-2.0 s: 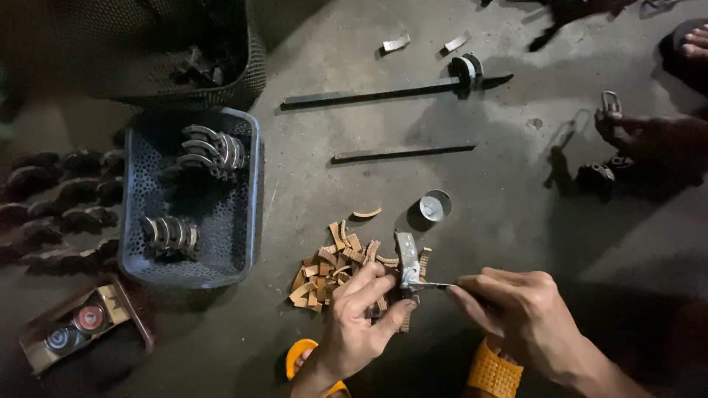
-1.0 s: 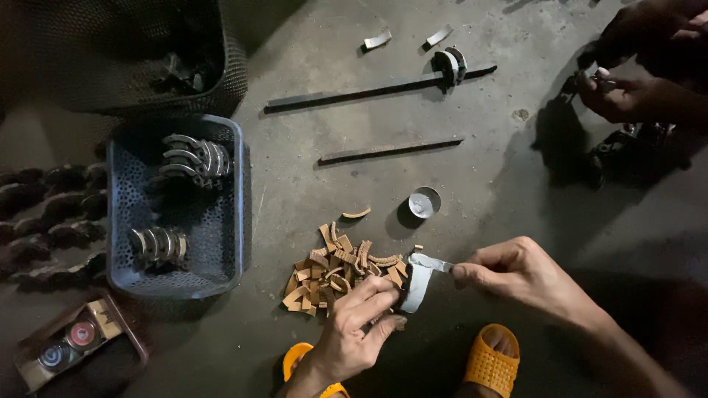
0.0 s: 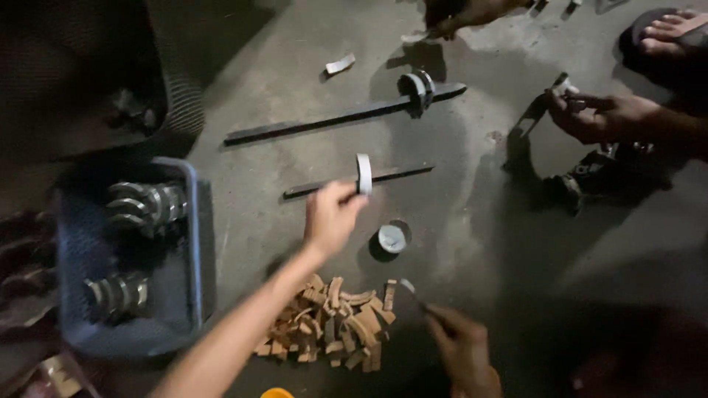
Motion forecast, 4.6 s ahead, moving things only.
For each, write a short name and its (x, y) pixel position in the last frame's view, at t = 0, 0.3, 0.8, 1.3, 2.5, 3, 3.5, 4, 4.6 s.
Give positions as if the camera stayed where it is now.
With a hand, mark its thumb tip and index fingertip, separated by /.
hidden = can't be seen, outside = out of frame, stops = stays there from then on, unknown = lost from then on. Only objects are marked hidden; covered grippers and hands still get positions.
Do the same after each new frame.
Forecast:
metal glue spatula: (414, 294) (424, 317) (422, 295) (414, 261) (402, 284) (384, 377) (383, 386) (385, 382) (406, 348)
curved metal brake shoe: (364, 175) (400, 96) (414, 99) stops
curved metal brake shoe: hidden hidden hidden (49, 319) (162, 364) (331, 386) (332, 382) (350, 396) outside
left hand: (362, 201)/(363, 191) (403, 116)/(398, 111) (385, 145)/(387, 140) (94, 307)/(92, 300) (179, 361)/(188, 340) outside/(347, 397) outside/(347, 393) outside outside
right hand: (431, 326)/(431, 310) (438, 342)/(433, 331) (434, 326)/(434, 311) (425, 290)/(425, 277) (420, 304)/(421, 284) (407, 397)/outside outside outside (429, 365)/(432, 383)

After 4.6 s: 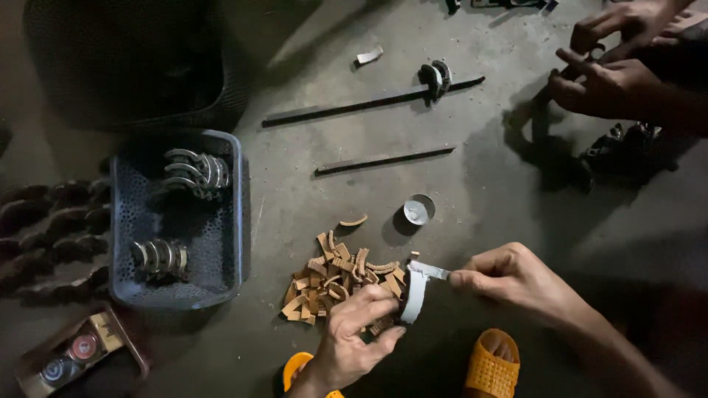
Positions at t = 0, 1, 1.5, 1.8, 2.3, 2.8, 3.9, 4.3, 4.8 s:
metal glue spatula: (435, 272) (455, 278) (459, 259) (437, 258) (425, 252) (426, 258) (416, 260) (424, 251) (420, 251)
curved metal brake shoe: (414, 294) (429, 81) (424, 89) stops
left hand: (399, 333)/(400, 311) (426, 105)/(422, 99) (362, 199)/(365, 192) (362, 247)/(361, 235) (380, 274)/(378, 251) (348, 267)/(339, 249) (347, 243)/(350, 234) (335, 223)/(339, 215) (350, 218)/(352, 216)
right hand: (455, 283)/(458, 301) (465, 297)/(461, 295) (468, 279)/(465, 272) (449, 280)/(446, 269) (430, 271)/(433, 263) (432, 279)/(433, 269) (427, 279)/(427, 273) (433, 271)/(432, 263) (430, 271)/(429, 265)

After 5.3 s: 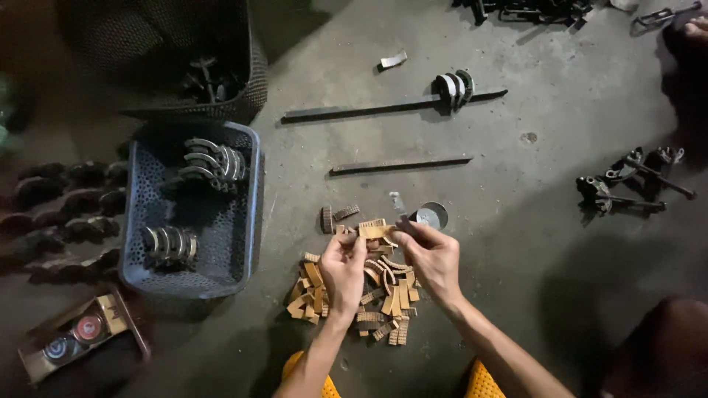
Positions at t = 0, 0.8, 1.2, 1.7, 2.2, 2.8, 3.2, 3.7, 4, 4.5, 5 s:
metal glue spatula: (400, 210) (420, 211) (405, 218) (421, 203) (400, 233) (408, 238) (405, 229) (380, 234) (406, 206) (393, 240) (399, 241)
curved tan brake lining: hidden hidden hidden (392, 239) (374, 231) (379, 235) (382, 238) (388, 276) (398, 247) (380, 232) (380, 235)
curved tan brake lining: (375, 230) (339, 196) stops
left hand: (367, 239)/(368, 237) (354, 241)/(353, 227) (379, 247)/(377, 247) (392, 251)/(382, 234) (378, 251)/(360, 237) (383, 261)/(367, 252) (384, 263)/(368, 252) (388, 250)/(393, 228) (396, 265)/(376, 240) (384, 251)/(369, 249) (385, 254)/(369, 252)
right hand: (393, 234)/(396, 227) (422, 229)/(418, 230) (402, 242)/(404, 239) (411, 227)/(413, 225) (415, 250)/(406, 262) (424, 259)/(426, 270) (421, 245)/(414, 245) (398, 251)/(393, 237) (408, 233)/(410, 226) (404, 251)/(402, 243) (410, 251)/(421, 271)

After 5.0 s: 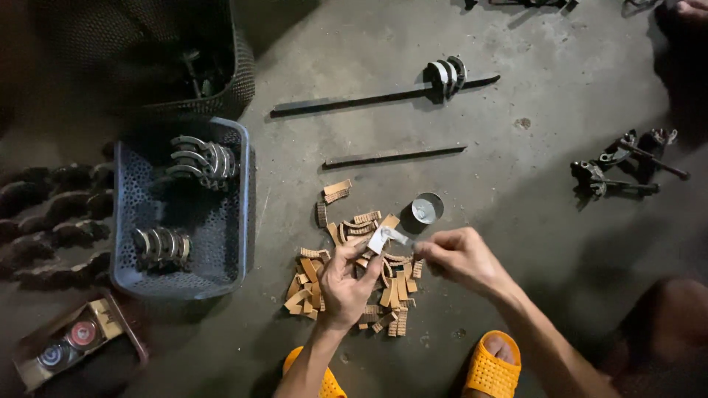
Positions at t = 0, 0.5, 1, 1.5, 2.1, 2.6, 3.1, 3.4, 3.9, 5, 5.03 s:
metal glue spatula: (403, 239) (415, 233) (453, 238) (449, 288) (452, 220) (442, 235) (443, 222) (438, 229) (437, 231) (405, 239) (406, 237)
curved tan brake lining: (383, 233) (396, 238) (412, 165) (512, 110) stops
curved tan brake lining: hidden hidden hidden hidden (337, 250) (337, 250) (337, 250) (337, 250) (356, 246) (386, 249) (386, 248)
left hand: (388, 253)/(372, 252) (397, 264)/(382, 250) (405, 181)/(400, 168) (498, 120)/(497, 110) (443, 231)/(429, 191) (434, 235)/(423, 189) (312, 241)/(314, 234) (320, 243)/(320, 242) (345, 255)/(342, 246) (388, 274)/(373, 267) (387, 275)/(372, 268)
right hand: (414, 248)/(426, 269) (427, 246)/(423, 245) (464, 255)/(456, 270) (462, 304)/(454, 308) (471, 219)/(471, 228) (457, 242)/(454, 249) (448, 235)/(458, 236) (446, 240)/(453, 227) (443, 246)/(437, 244) (421, 255)/(418, 254) (422, 254)/(420, 251)

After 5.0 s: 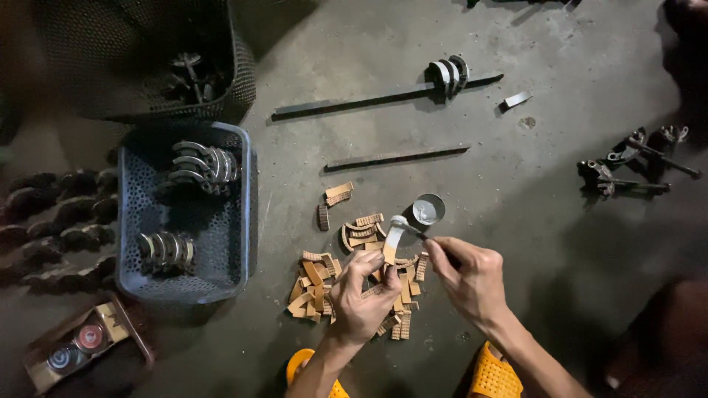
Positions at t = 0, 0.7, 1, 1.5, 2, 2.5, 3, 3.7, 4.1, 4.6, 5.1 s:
metal glue spatula: (413, 230) (382, 230) (412, 206) (407, 237) (412, 227) (446, 251) (453, 252) (425, 256) (416, 254) (420, 253) (426, 248)
curved tan brake lining: (393, 241) (389, 276) (404, 247) (388, 238) (394, 235) (385, 92) (420, 49) stops
left hand: (394, 268)/(379, 262) (388, 261)/(392, 232) (396, 264)/(387, 250) (389, 264)/(374, 256) (394, 257)/(381, 252) (377, 109)/(369, 102) (400, 61)/(393, 51) (330, 218)/(336, 200) (375, 284)/(376, 287) (379, 269)/(377, 267) (366, 263)/(367, 258)
right hand: (429, 247)/(427, 244) (403, 254)/(395, 243) (424, 235)/(419, 226) (426, 256)/(418, 258) (426, 244)/(423, 242) (463, 270)/(459, 267) (468, 269)/(464, 267) (438, 275)/(435, 270) (432, 275)/(428, 264) (433, 270)/(428, 267) (437, 264)/(433, 258)

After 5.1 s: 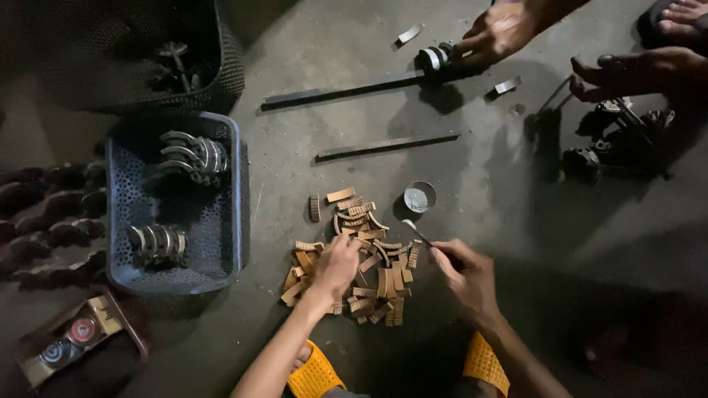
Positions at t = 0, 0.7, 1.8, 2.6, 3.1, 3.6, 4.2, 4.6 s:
metal glue spatula: (419, 234) (415, 230) (407, 221) (410, 201) (394, 241) (398, 242) (442, 243) (446, 260)
curved tan brake lining: hidden (352, 228) (381, 237) (400, 246) (384, 229) (380, 234) (366, 86) (392, 30)
left hand: (359, 253)/(360, 248) (348, 247)/(341, 231) (382, 264)/(367, 256) (397, 266)/(383, 244) (381, 256)/(365, 246) (380, 256)/(365, 252) (360, 105)/(353, 97) (376, 47)/(371, 41)
right hand: (429, 250)/(426, 244) (429, 244)/(420, 241) (427, 238)/(425, 235) (417, 234)/(414, 220) (412, 255)/(405, 264) (413, 254)/(411, 251) (459, 264)/(452, 262) (460, 281)/(455, 279)

